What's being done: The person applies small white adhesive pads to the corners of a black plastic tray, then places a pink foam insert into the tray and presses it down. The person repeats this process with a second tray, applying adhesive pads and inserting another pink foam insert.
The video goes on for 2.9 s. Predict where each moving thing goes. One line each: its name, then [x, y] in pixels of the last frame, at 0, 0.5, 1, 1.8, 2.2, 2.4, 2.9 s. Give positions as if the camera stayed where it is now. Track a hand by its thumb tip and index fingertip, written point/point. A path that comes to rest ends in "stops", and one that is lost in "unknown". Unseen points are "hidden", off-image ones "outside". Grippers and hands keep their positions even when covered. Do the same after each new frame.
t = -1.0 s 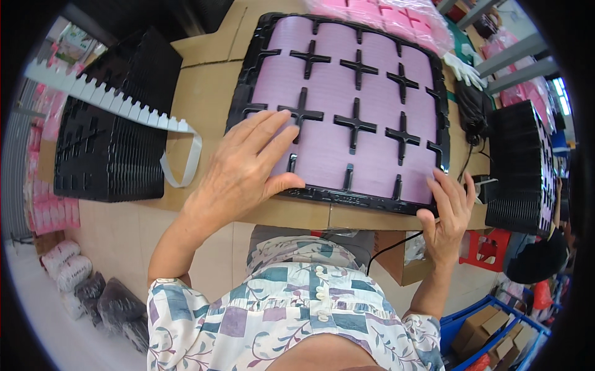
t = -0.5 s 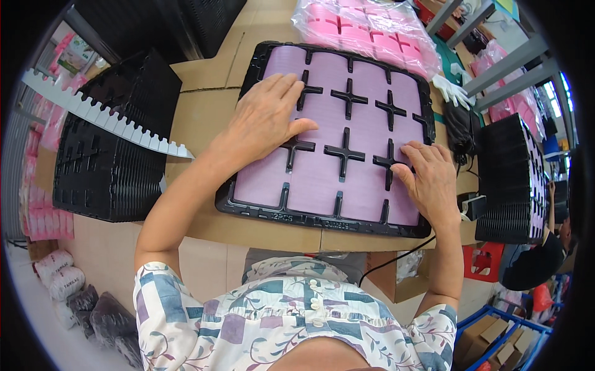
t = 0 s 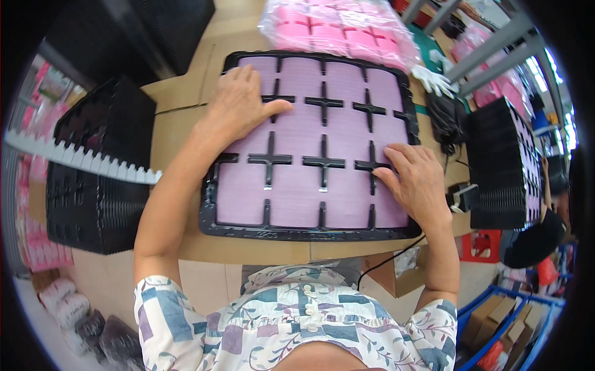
black plastic tray with pink foam insert: [314, 137] [314, 137] [314, 137] [317, 133] [320, 124] [451, 136] [527, 172]
left hand: [286, 105]/[257, 77] [287, 103]/[263, 72] [247, 79]/[251, 72] [221, 169]/[203, 140] [201, 173]/[197, 135] [352, 156]/[334, 86] [524, 180]/[508, 160]
right hand: [378, 171]/[392, 155] [382, 106]/[389, 84] [391, 97]/[391, 85] [413, 207]/[425, 190] [419, 212]/[429, 192] [501, 242]/[514, 227] [547, 222]/[548, 218]

